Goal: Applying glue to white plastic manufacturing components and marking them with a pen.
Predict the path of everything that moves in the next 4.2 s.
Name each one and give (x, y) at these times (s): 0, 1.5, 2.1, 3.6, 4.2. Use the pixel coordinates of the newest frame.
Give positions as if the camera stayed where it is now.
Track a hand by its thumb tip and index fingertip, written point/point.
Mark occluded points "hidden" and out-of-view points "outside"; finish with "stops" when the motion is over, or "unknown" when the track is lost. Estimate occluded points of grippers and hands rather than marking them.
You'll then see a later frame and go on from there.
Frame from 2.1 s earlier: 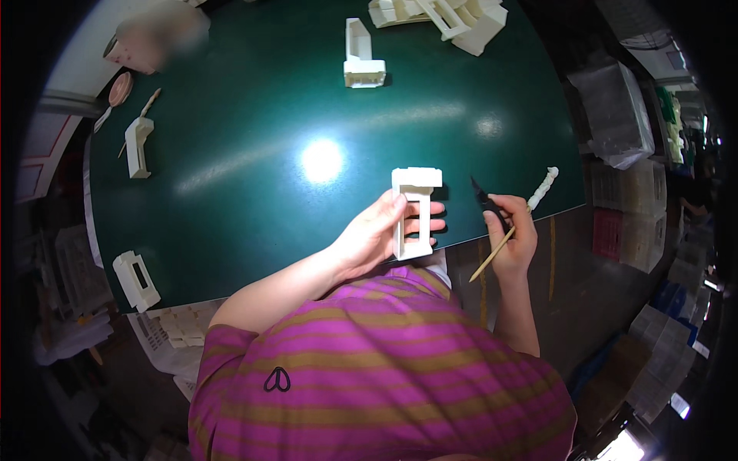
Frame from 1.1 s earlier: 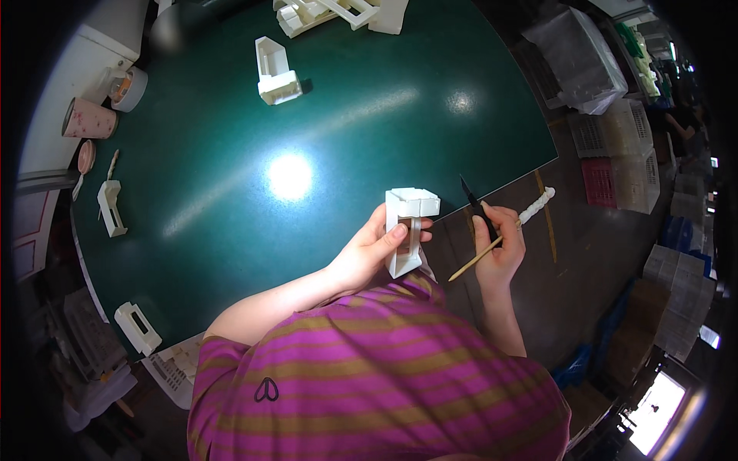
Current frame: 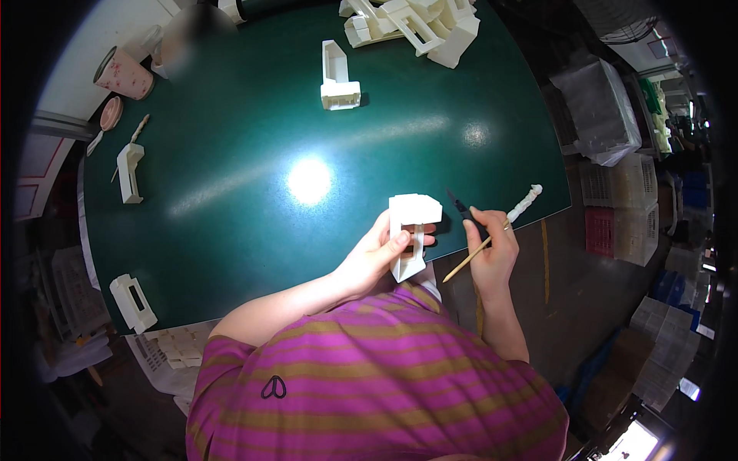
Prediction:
white plastic component: (411, 233) (312, 183) (288, 156) (296, 172) (265, 179)
black pen-style craft knife: (468, 217) (487, 162) stops
wooden swab stick with white tip: (494, 234) (411, 162) (383, 185) (401, 167) (393, 185)
left hand: (406, 228)/(418, 206) (309, 194)/(330, 155) (314, 179)/(266, 137) (313, 186)/(276, 151) (270, 158)/(291, 144)
right hand: (468, 223)/(476, 210) (418, 130)/(387, 155) (389, 165)/(369, 196) (379, 141)/(358, 164) (408, 162)/(383, 184)

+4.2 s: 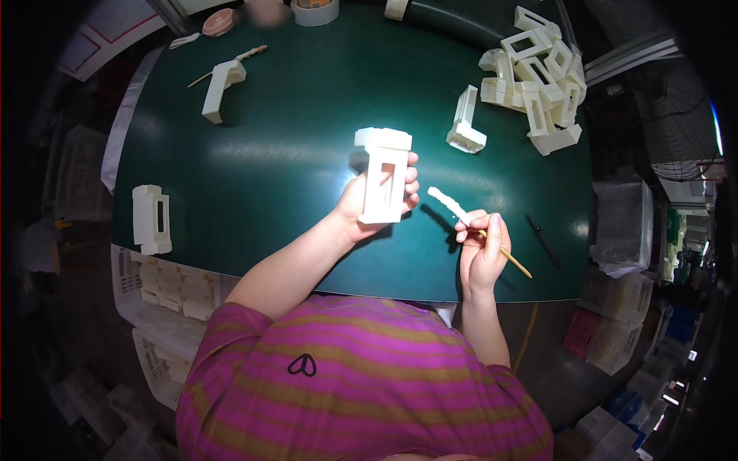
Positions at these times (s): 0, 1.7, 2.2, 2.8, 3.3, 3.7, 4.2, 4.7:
white plastic component: (384, 174) (414, 169) (301, 132) (244, 93) (220, 83) (215, 91) stops
white plastic component: (219, 90) (219, 90) (219, 90) (219, 90) (202, 80) (201, 87) stops
wooden swab stick with white tip: (480, 230) (486, 231) (480, 233) (475, 233) (474, 234) (472, 234) outside outside
left hand: (390, 157)/(412, 156) (401, 157)/(400, 139) (292, 146)/(321, 128) (234, 129)/(248, 100) (221, 118)/(228, 89) (295, 138)/(293, 102) (405, 186)/(420, 183) (409, 190)/(421, 185)
right hand: (498, 218)/(473, 226) (501, 218)/(479, 228) (493, 218)/(472, 228) (485, 218)/(465, 228) (481, 217)/(462, 228) (474, 217)/(459, 226) outside outside

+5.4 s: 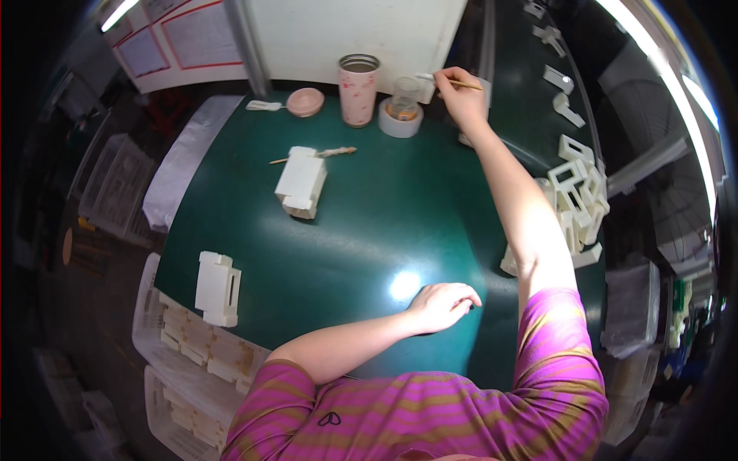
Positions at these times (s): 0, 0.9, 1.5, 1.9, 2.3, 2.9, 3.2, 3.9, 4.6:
wooden swab stick with white tip: (449, 81) (597, 401) (573, 371) (556, 373) (554, 371) (555, 367) hidden hidden hidden
pink floral tumbler: (357, 90) (357, 90) (357, 90) (357, 90) (348, 89) (496, 257) (584, 376) (609, 436) (610, 454)
left hand: (466, 303)/(473, 304) (445, 275)/(448, 273) (432, 267)/(436, 263) (360, 108)/(317, 91) (368, 91)/(327, 77) (483, 307)/(481, 213) (556, 382)/(611, 336) (657, 388)/(667, 383) (650, 399)/(664, 392)
right hand: (432, 82)/(434, 83) (598, 398)/(599, 389) (565, 377)/(565, 366) (550, 369)/(549, 359) (547, 367)/(544, 358) (546, 363)/(544, 355) stops

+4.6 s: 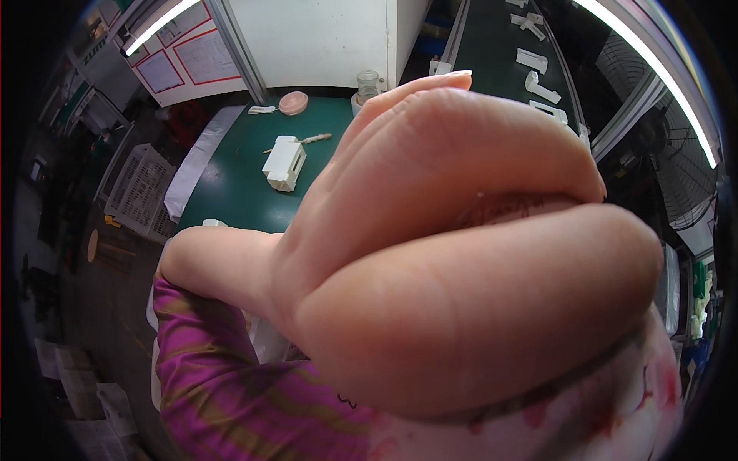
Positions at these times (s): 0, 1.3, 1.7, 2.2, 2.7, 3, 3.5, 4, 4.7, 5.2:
pink floral tumbler: (542, 403) (562, 429) (565, 432) (572, 446) (572, 456) (573, 458) (568, 256) (567, 252) (562, 263) (528, 402)
left hand: (592, 292)/(596, 253) (595, 306)/(607, 269) (597, 305)/(608, 261) (609, 306)/(622, 261) (612, 316)/(629, 269) (614, 320)/(632, 274) (613, 324)/(635, 270) (615, 317)/(635, 263) (610, 298)/(625, 242) (567, 247)/(555, 170)

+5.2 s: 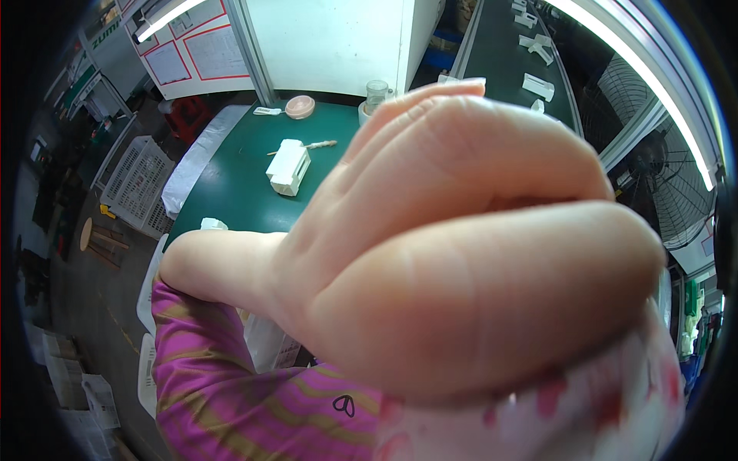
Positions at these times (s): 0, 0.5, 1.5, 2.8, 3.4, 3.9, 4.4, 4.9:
white plastic component: hidden (483, 224) (483, 224) (432, 292) (441, 291) (442, 300) stops
black pen-style craft knife: hidden (545, 326) (545, 326) (540, 320) (538, 325) (480, 310) (479, 310) (509, 304)
wooden swab stick with white tip: hidden (537, 354) (532, 357) (550, 331) (551, 332) (509, 318) (505, 318) (526, 314)
pink floral tumbler: (542, 403) (377, 138) (328, 91) hidden hidden hidden hidden hidden
left hand: (580, 266)/(579, 202) (377, 223)/(388, 136) (339, 94)/(303, 83) (425, 263)/(452, 281) (432, 267)/(457, 282) (441, 283)/(458, 286) (444, 288)/(459, 287) (444, 291)/(458, 288)
right hand: (528, 346)/(526, 339) (529, 347)/(525, 341) (521, 354)/(519, 346) (531, 327)/(536, 320) (533, 327)/(540, 319) (479, 314)/(487, 301) (479, 313)/(486, 301) (507, 306)/(513, 297)

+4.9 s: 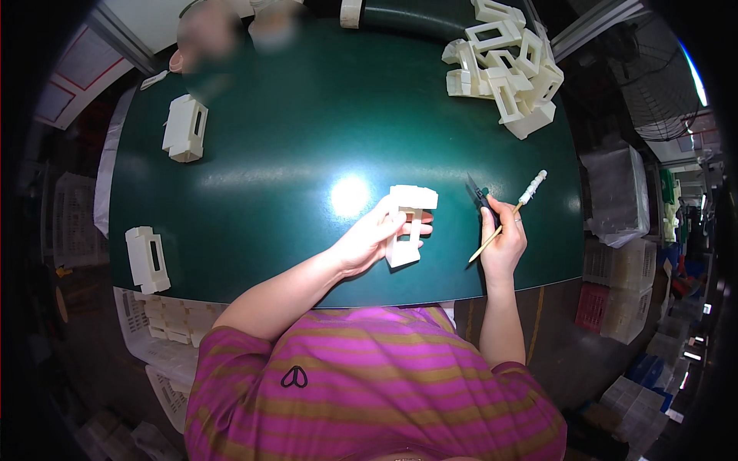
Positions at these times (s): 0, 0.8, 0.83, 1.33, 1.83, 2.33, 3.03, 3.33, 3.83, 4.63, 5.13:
white plastic component: (407, 224) (382, 185) (383, 187) (394, 183) (385, 206) (382, 222) (377, 217) (371, 218) (364, 218) (384, 195) (387, 201)
black pen-style craft knife: (485, 204) (496, 197) (496, 197) (496, 197) (496, 197) (496, 197) (496, 197) (496, 197) (496, 197) (496, 197) (498, 186)
wooden swab stick with white tip: (510, 217) (432, 180) (418, 185) (433, 169) (408, 177) (406, 185) (402, 183) (399, 183) (393, 182) (429, 179) (528, 200)
round pink lid: (180, 58) (180, 58) (180, 58) (180, 58) (180, 58) (191, 62) (158, 20) outside outside hidden hidden
left hand: (406, 213)/(422, 201) (375, 176)/(383, 162) (375, 177)/(382, 162) (384, 187)/(386, 158) (185, 57)/(159, 55) (204, 65)/(173, 68) (165, 30)/(142, 14) (190, 5)/outside (195, 16)/outside (357, 169)/(391, 165) (367, 177)/(396, 173)
right hand: (485, 210)/(490, 199) (438, 178)/(425, 177) (427, 187)/(417, 185) (405, 190)/(408, 174) (392, 199)/(393, 192) (383, 214)/(386, 203) (379, 208)/(380, 197) (377, 208)/(379, 199) (373, 207)/(372, 198) (407, 183)/(403, 175) (497, 196)/(512, 185)

